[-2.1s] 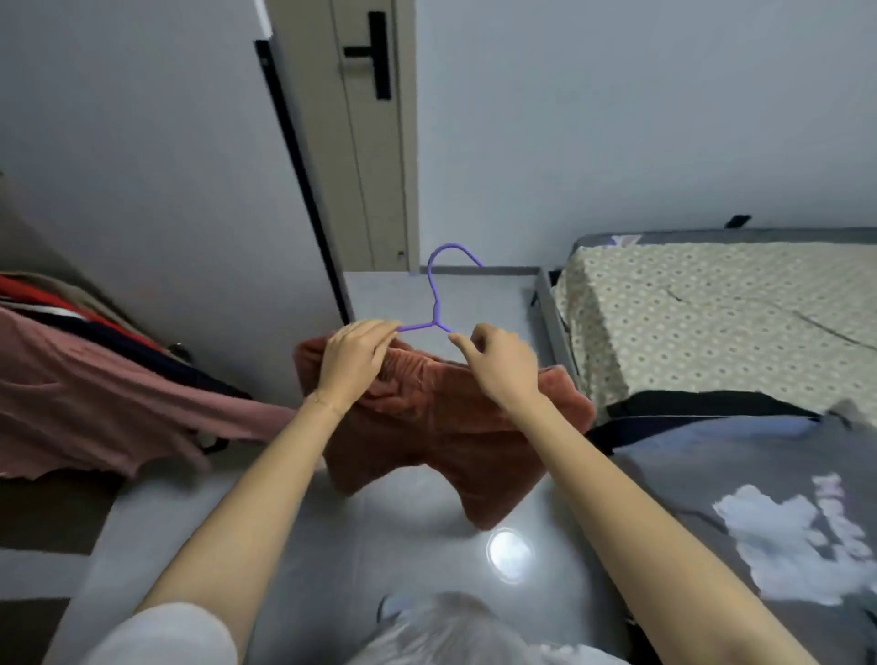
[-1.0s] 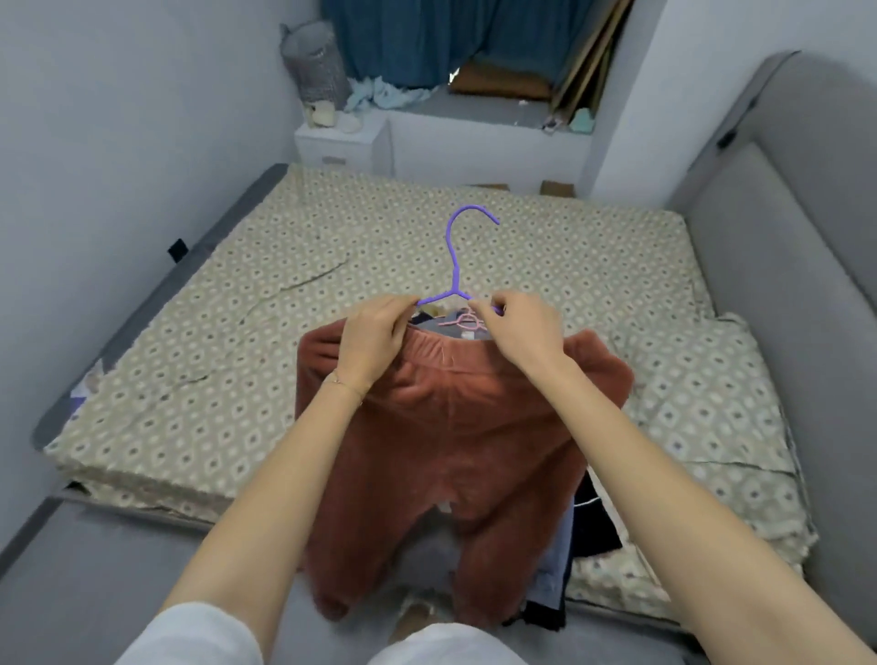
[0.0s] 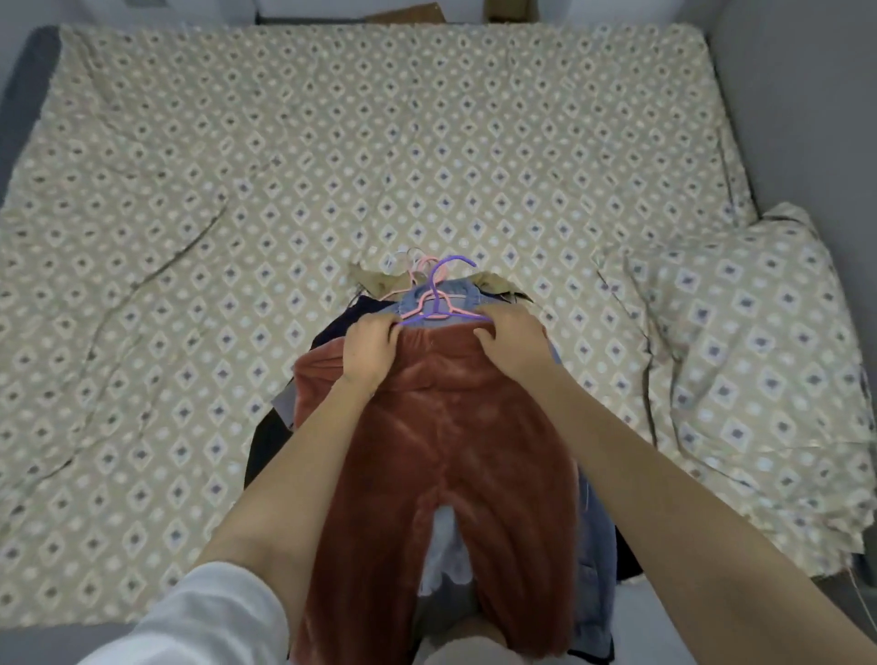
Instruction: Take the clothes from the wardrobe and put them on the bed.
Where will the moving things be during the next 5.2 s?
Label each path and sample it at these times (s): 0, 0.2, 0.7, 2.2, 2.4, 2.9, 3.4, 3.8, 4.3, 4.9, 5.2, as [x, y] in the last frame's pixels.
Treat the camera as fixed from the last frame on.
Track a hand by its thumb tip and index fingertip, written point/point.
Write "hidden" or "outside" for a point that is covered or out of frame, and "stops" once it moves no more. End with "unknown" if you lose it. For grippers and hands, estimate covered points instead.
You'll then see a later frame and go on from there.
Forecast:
rust velvet pants on purple hanger: [443, 459] [444, 456] [439, 494] stops
left hand: [394, 329]/[397, 332] [403, 324]/[409, 303] [388, 438]/[357, 392] unknown
right hand: [479, 329]/[482, 314] [480, 337]/[487, 306] [469, 442]/[470, 378] unknown

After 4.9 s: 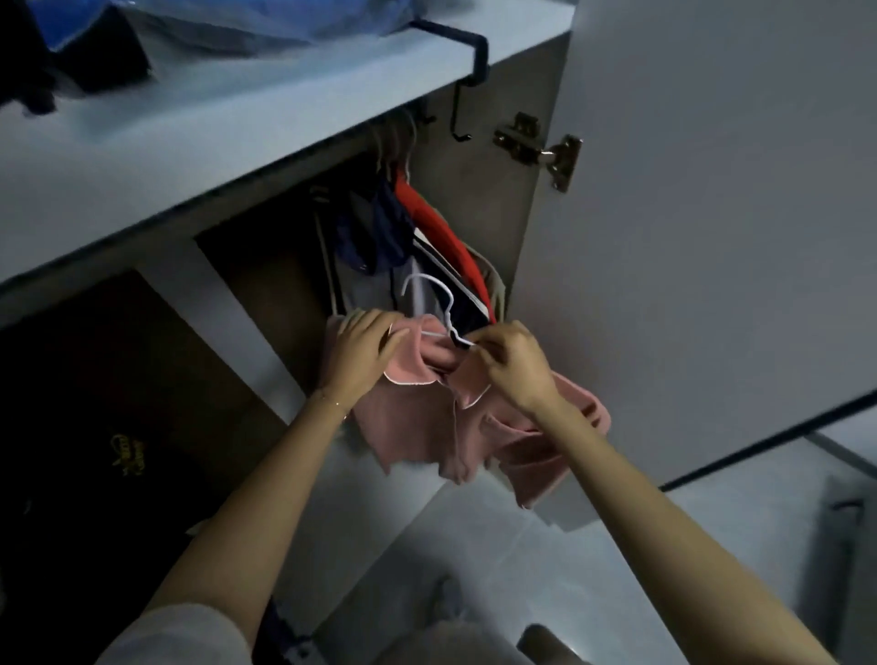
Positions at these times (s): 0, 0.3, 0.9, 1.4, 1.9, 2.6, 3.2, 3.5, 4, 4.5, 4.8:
pink pajama shirt on hanger: [452, 411] [520, 470] outside outside outside outside outside outside stops
left hand: [398, 329]/[397, 322] [524, 407]/[504, 399] outside/[834, 642] outside unknown
right hand: [482, 351]/[468, 343] [600, 432]/[583, 422] outside outside unknown

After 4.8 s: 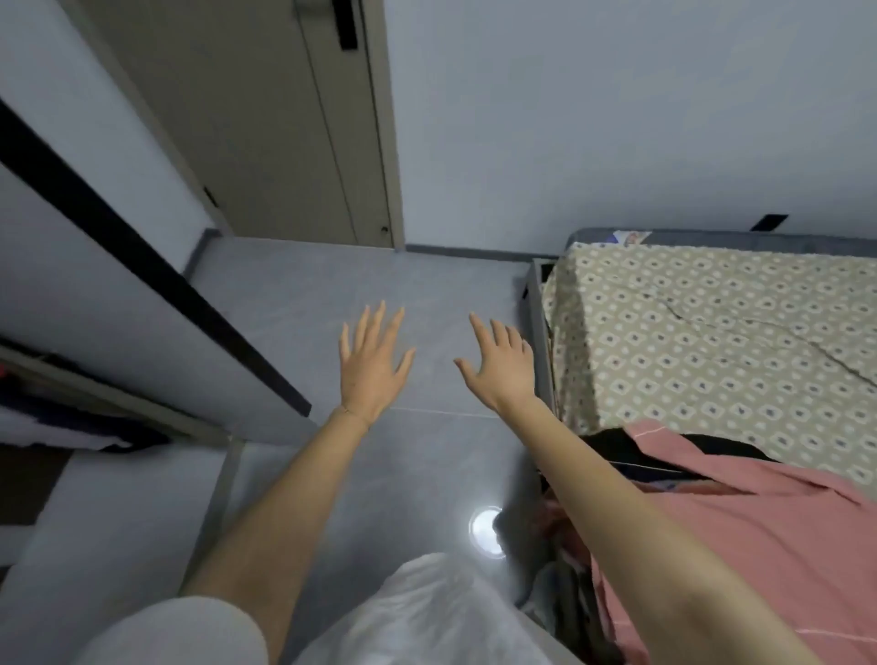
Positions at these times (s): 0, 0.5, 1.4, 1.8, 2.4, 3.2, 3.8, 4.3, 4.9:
white and navy jacket on hanger: [68, 425] [68, 425] [68, 425] [68, 425] outside outside [39, 476] [192, 481] [436, 512]
left hand: [408, 351]/[396, 312] [182, 395]/[154, 368] outside outside outside outside outside outside/[1, 388] [392, 406]/[398, 392]
right hand: [458, 355]/[478, 314] [231, 395]/[226, 349] outside outside outside outside outside [138, 440]/[164, 442] [521, 510]/[525, 517]

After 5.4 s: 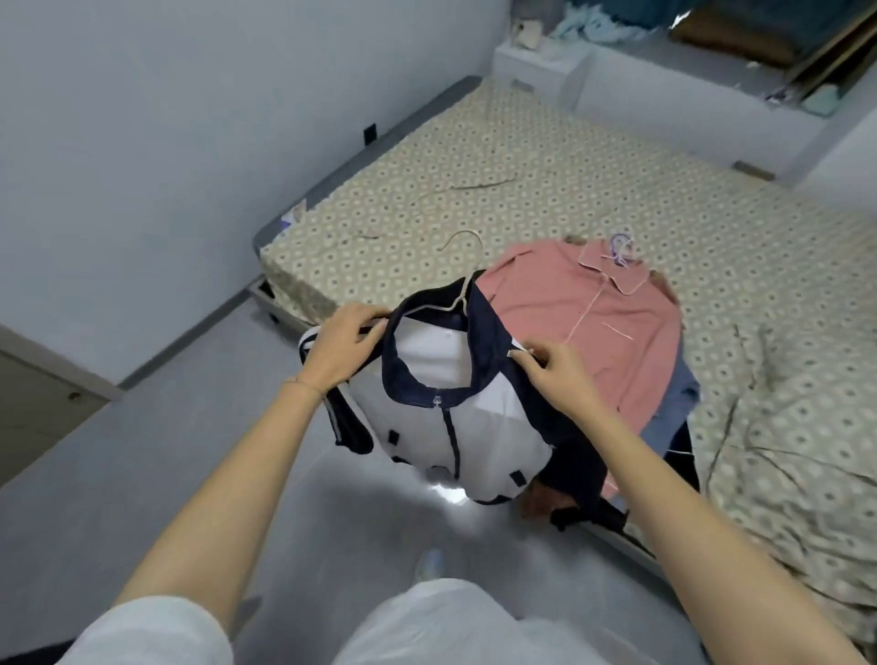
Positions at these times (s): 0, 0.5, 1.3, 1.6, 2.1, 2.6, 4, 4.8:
white and navy jacket on hanger: [449, 418] [547, 359] [625, 292] [605, 308] [592, 327] [601, 313] [601, 313] hidden
left hand: [384, 320]/[392, 319] [526, 241]/[526, 247] [616, 196]/[615, 202] [607, 220]/[603, 223] [594, 244]/[594, 248] [591, 239]/[594, 221] outside unknown
right hand: [516, 350]/[534, 372] [650, 297]/[651, 325] [709, 231]/[712, 242] [683, 254]/[688, 266] [664, 276]/[662, 273] [646, 261]/[661, 251] outside unknown

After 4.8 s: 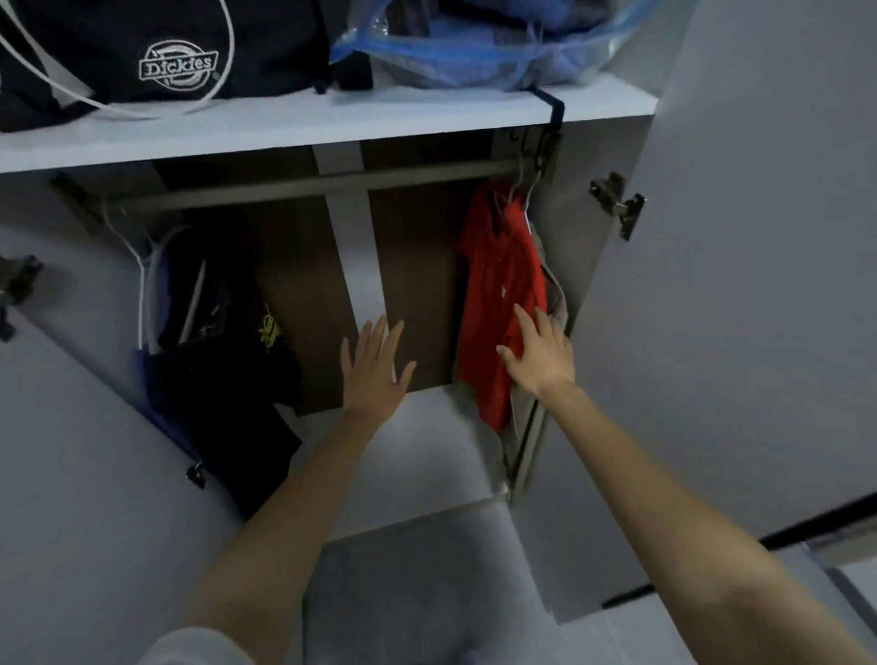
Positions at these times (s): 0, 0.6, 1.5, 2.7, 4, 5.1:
black shorts with yellow print on hanger: [226, 377] [226, 377] [246, 383] [412, 434] outside hidden
left hand: [410, 358]/[397, 320] [295, 314]/[270, 283] [173, 278]/[174, 283] [403, 319]/[394, 329] outside unknown
right hand: [502, 344]/[521, 305] [401, 291]/[412, 252] [345, 272]/[353, 236] [459, 334]/[476, 310] outside unknown

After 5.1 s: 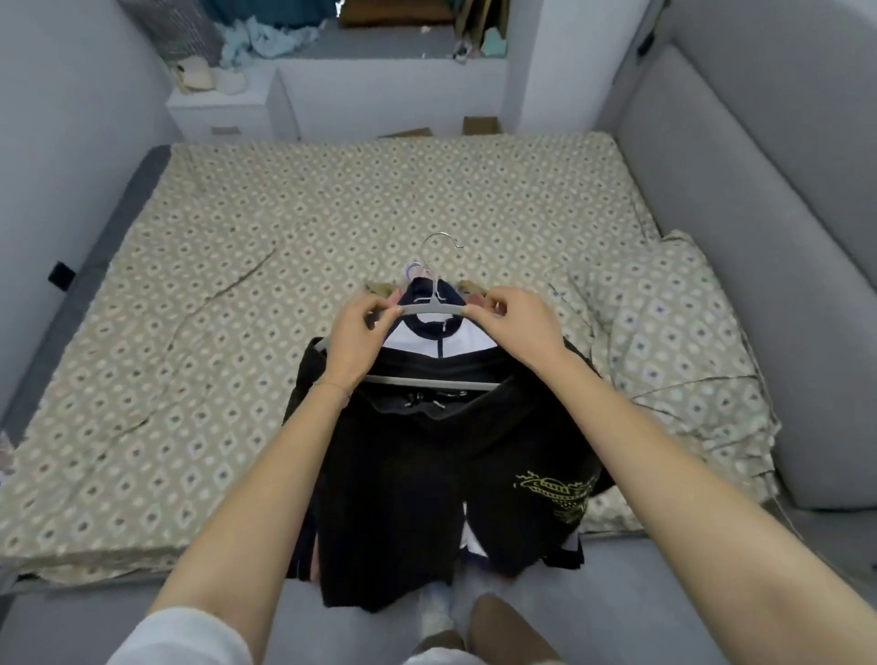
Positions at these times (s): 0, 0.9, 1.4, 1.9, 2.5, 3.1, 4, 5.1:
black shorts with yellow print on hanger: [445, 473] [463, 457] [431, 451] [431, 451] hidden hidden hidden hidden
left hand: [399, 309]/[397, 319] [404, 303]/[403, 307] [342, 334]/[329, 316] [145, 561]/[94, 549] unknown
right hand: [465, 306]/[497, 322] [460, 300]/[461, 301] [394, 327]/[395, 304] [187, 500]/[153, 460] unknown

